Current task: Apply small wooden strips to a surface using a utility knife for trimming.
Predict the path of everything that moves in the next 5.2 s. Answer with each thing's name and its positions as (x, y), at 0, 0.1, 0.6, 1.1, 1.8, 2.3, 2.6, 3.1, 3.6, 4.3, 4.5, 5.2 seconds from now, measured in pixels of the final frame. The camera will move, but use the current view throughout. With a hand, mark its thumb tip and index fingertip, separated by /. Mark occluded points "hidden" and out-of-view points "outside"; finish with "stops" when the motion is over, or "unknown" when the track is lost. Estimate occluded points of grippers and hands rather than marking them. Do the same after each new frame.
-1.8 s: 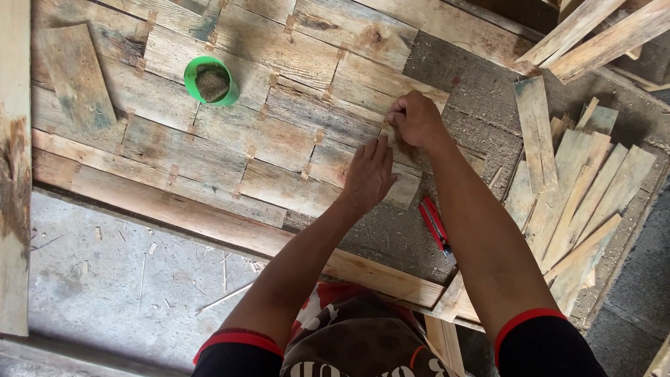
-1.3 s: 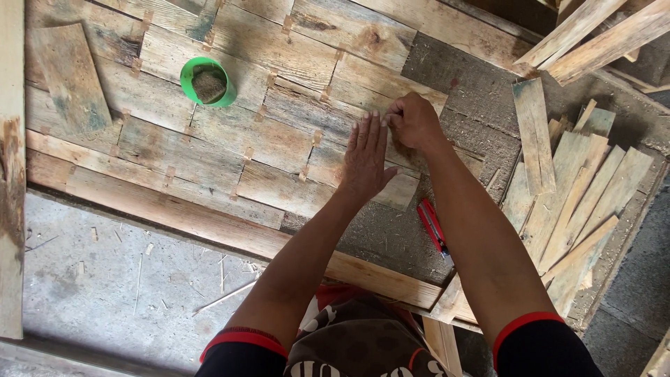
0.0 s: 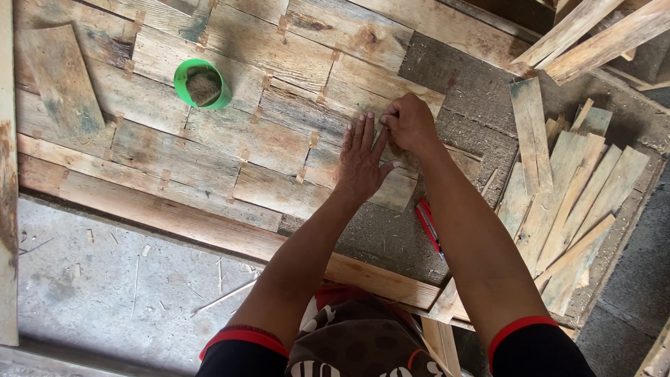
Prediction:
left hand: (398, 162)/(384, 123) (398, 161)/(384, 123) (395, 158)/(384, 123) (393, 158)/(383, 123) (392, 158)/(383, 124) (391, 156)/(382, 122) (391, 161)/(379, 121) (394, 165)/(369, 118) (392, 160)/(372, 118) stops
right hand: (383, 119)/(386, 122) (382, 119)/(386, 121) (381, 121)/(386, 123) (379, 120)/(393, 118) (378, 111)/(400, 112) (375, 119)/(397, 114) (374, 120)/(396, 111) (374, 124)/(397, 114) (382, 111)/(398, 112) (378, 109)/(398, 108) (379, 109)/(399, 110) (447, 134)/(452, 123)

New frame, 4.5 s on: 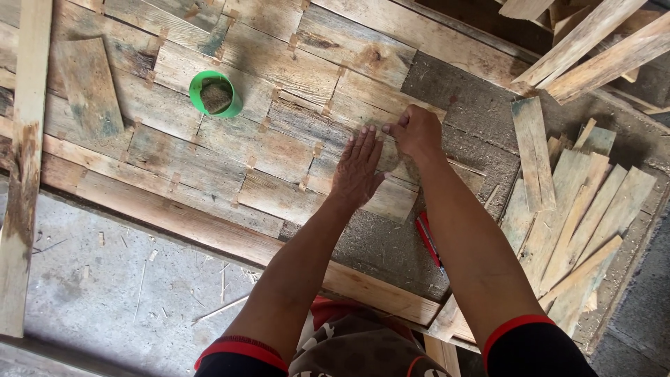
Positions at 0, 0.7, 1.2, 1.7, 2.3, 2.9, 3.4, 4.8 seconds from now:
left hand: (389, 173)/(378, 137) (390, 173)/(379, 136) (389, 174)/(377, 138) (384, 178)/(369, 137) (265, 201)/(244, 165) (225, 220)/(215, 181) (227, 226)/(225, 190) (242, 252)/(221, 218)
right hand: (383, 128)/(402, 130) (448, 153)/(454, 144) (441, 173)/(475, 161) (436, 197)/(472, 182) (381, 222)/(408, 208) (301, 243)/(305, 225) (320, 248)/(334, 232) (448, 279)/(480, 284)

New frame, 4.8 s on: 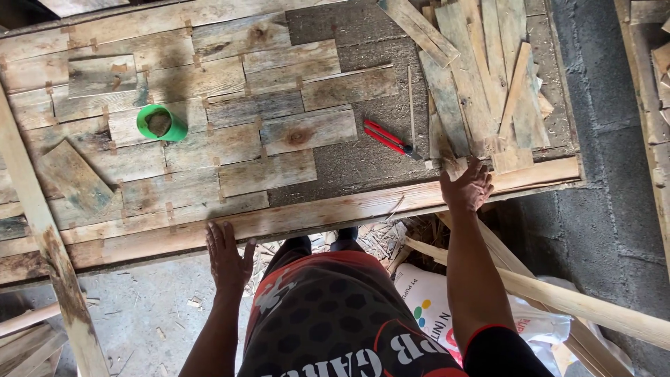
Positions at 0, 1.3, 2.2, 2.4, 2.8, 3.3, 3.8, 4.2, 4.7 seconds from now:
narrow tan wooden strip: (438, 136) (434, 113) (349, 179) (305, 190) (276, 183) (273, 182) (295, 177) (312, 184) (309, 186)
left hand: (254, 239)/(224, 221) (261, 238)/(226, 219) (274, 211)/(274, 203) (271, 198)/(275, 196) (240, 193)/(240, 197) (235, 188)/(236, 194) (243, 196)/(246, 197) (264, 213)/(255, 199) (265, 214)/(258, 200)
right hand: (443, 175)/(472, 162) (423, 150)/(448, 134) (394, 181)/(387, 178) (348, 179)/(340, 175) (317, 176)/(317, 170) (316, 177)/(314, 172) (331, 171)/(335, 162) (349, 177)/(353, 169) (348, 178)/(350, 171)

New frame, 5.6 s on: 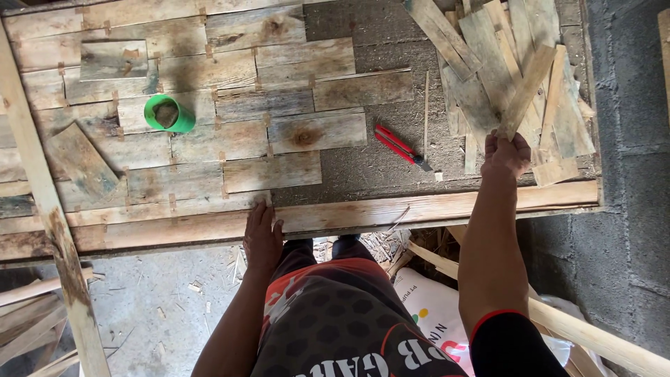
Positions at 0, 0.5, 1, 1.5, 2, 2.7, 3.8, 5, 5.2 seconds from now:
narrow tan wooden strip: (527, 91) (519, 59) stops
split grey wooden strip with dark end: (444, 38) (444, 38) (447, 33) (453, 45) (326, 157) (302, 192) (311, 192) (302, 195) (304, 195)
right hand: (506, 129)/(511, 130) (480, 90)/(507, 79) (456, 81)/(476, 57) (461, 94)/(487, 65) (377, 172)/(371, 146) (355, 200)/(343, 176) (368, 191)/(376, 193) (371, 188)/(378, 187) (394, 164)/(401, 159)

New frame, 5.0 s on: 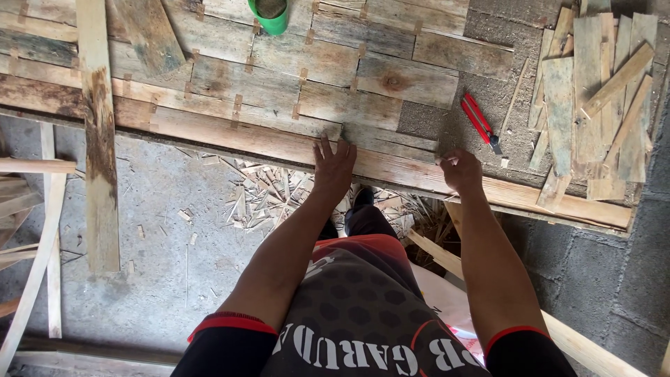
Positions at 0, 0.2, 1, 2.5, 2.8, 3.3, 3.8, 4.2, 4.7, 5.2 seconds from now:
red utility knife: (479, 123) (479, 121) (464, 115) (425, 123) (409, 142) (373, 137) (369, 133) (367, 132) (363, 134) (372, 129)
split grey wooden strip with dark end: (389, 145) (392, 145) (390, 147) (382, 147) (375, 146) (368, 146) (365, 144) (364, 144) (363, 144) (366, 140)
right hand: (438, 162)/(443, 163) (469, 146)/(475, 144) (469, 126)/(469, 124) (442, 133)/(432, 132) (418, 139)/(404, 140) (387, 141)/(380, 131) (386, 137)/(379, 128) (383, 137)/(378, 129) (383, 138)/(375, 131) (386, 136)/(383, 130)

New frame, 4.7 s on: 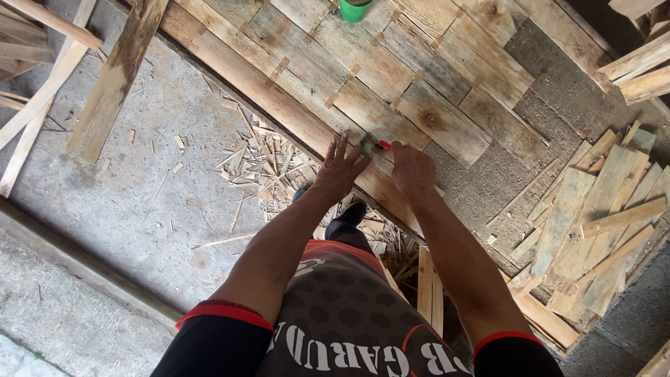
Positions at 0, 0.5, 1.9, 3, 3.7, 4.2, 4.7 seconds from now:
red utility knife: (384, 146) (395, 145) (532, 173) (527, 177) (519, 185) (507, 192) (502, 200)
split grey wooden strip with dark end: (379, 155) (384, 152) (502, 184) stops
left hand: (351, 174)/(370, 154) (357, 166)/(366, 140) (484, 199)/(510, 180) (480, 206)/(505, 184) stops
right hand: (400, 159)/(396, 149) (404, 159)/(404, 151) (514, 189)/(543, 173) (521, 189)/(536, 174) (511, 197)/(531, 183) (498, 204)/(515, 191) (493, 215)/(510, 199)

